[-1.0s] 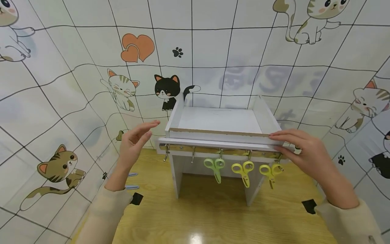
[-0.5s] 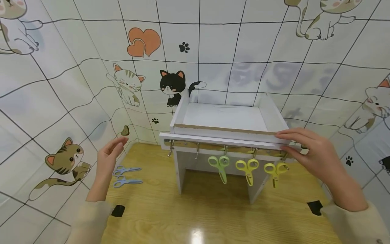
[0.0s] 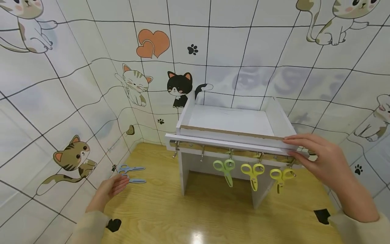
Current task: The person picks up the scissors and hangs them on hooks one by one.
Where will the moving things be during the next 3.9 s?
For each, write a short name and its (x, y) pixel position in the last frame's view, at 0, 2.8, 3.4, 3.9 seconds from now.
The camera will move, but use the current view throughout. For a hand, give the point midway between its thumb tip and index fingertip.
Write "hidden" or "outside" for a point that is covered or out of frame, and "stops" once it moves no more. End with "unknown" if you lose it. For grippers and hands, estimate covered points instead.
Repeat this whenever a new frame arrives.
blue scissors: (132, 181) hidden (129, 196) (134, 191)

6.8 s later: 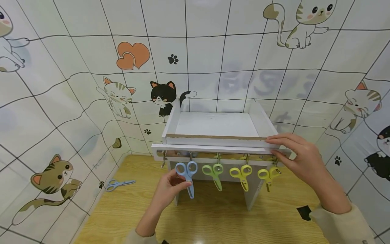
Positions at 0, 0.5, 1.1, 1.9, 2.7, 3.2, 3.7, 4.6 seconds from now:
left hand: (192, 181) (191, 181) (190, 181) (182, 185) (158, 186) (137, 184) (128, 191) (125, 192)

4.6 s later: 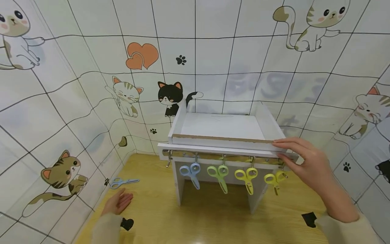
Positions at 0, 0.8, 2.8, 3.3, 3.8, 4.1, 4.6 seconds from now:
blue scissors: (123, 182) (123, 182) (127, 185) (129, 194) (127, 193) (127, 194) (130, 170)
left hand: (129, 191) (128, 185) (129, 189) (131, 195) (129, 198) (130, 197) (133, 172)

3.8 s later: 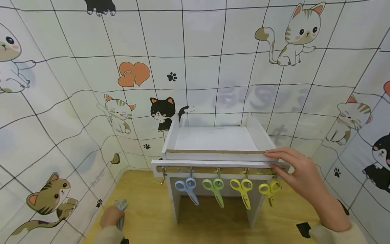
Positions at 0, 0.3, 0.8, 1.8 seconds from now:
blue scissors: (121, 211) (120, 213) (123, 186) hidden
left hand: (123, 217) (123, 216) (127, 189) unknown

